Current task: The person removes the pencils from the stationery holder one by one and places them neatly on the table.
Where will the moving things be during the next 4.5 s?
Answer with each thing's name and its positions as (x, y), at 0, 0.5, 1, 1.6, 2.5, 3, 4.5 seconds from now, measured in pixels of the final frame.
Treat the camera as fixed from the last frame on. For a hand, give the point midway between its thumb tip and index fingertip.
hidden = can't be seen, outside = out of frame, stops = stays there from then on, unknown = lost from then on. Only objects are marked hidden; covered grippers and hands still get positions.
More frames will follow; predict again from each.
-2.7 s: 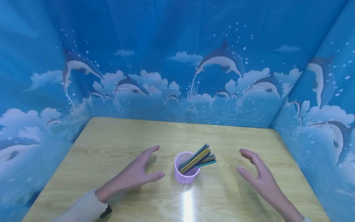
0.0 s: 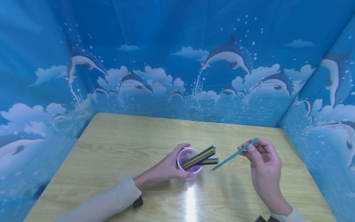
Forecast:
teal pencil: (234, 155) (229, 163) (225, 170) (224, 173) stops
yellow pencil: hidden hidden hidden (204, 162) (204, 162) (206, 163) (230, 155)
right hand: (248, 145) (233, 140) (222, 147) (218, 153) (220, 154) (217, 165) (245, 151)

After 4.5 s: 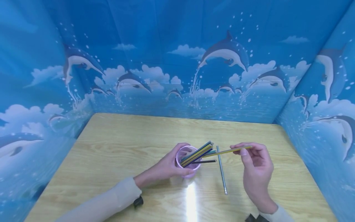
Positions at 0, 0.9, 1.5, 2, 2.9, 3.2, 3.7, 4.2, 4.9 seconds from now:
yellow pencil: (227, 151) (241, 153) (236, 165) (232, 170) stops
right hand: (243, 148) (248, 137) (233, 140) (225, 148) (225, 148) (228, 147) (227, 151) (215, 164) (211, 162)

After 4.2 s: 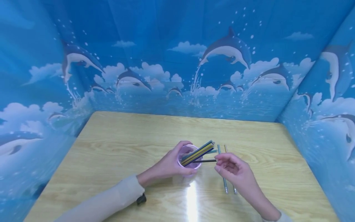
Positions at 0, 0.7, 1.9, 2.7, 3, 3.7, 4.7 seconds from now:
black pencil: (203, 161) (204, 160) (232, 158) (242, 164) (242, 164) (238, 168) (237, 175)
right hand: (216, 163) (212, 161) (247, 147) (243, 139) (240, 139) (232, 147) (234, 146)

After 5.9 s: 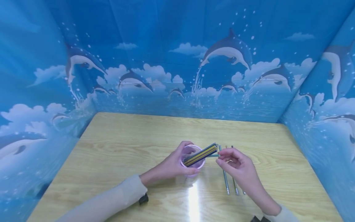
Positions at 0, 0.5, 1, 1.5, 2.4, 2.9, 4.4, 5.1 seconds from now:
teal pencil: (209, 156) (209, 155) (215, 156) (227, 153) (244, 155) (248, 165) (244, 169) (244, 171)
right hand: (218, 159) (217, 156) (229, 151) (247, 146) (250, 138) (246, 138) (239, 149) (239, 148)

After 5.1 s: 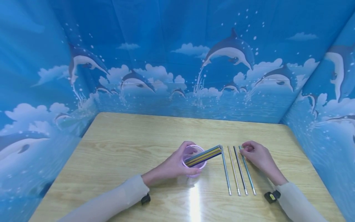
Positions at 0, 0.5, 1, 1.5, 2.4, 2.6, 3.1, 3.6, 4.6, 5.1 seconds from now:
dark blue pencil: (204, 159) (204, 159) (204, 159) (204, 160) (205, 158) (208, 157) (223, 152) (235, 151) (252, 164) (256, 167)
right hand: (241, 148) (242, 145) (231, 152) (218, 156) (218, 153) (222, 151) (240, 144) (250, 139) (248, 136) (250, 143)

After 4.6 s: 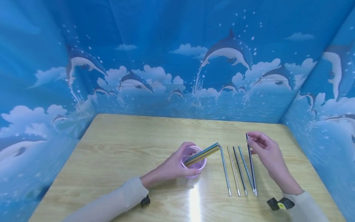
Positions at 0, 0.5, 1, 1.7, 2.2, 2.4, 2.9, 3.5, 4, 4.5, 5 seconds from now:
yellow pencil: (203, 157) (203, 157) (203, 157) (203, 157) (203, 157) (203, 157) (203, 157) (203, 157) (203, 157) (204, 158) (219, 153)
right hand: (248, 136) (249, 143) (246, 148) (244, 148) (247, 147) (250, 146) (252, 142) (231, 151) (217, 153) (221, 152) (238, 147)

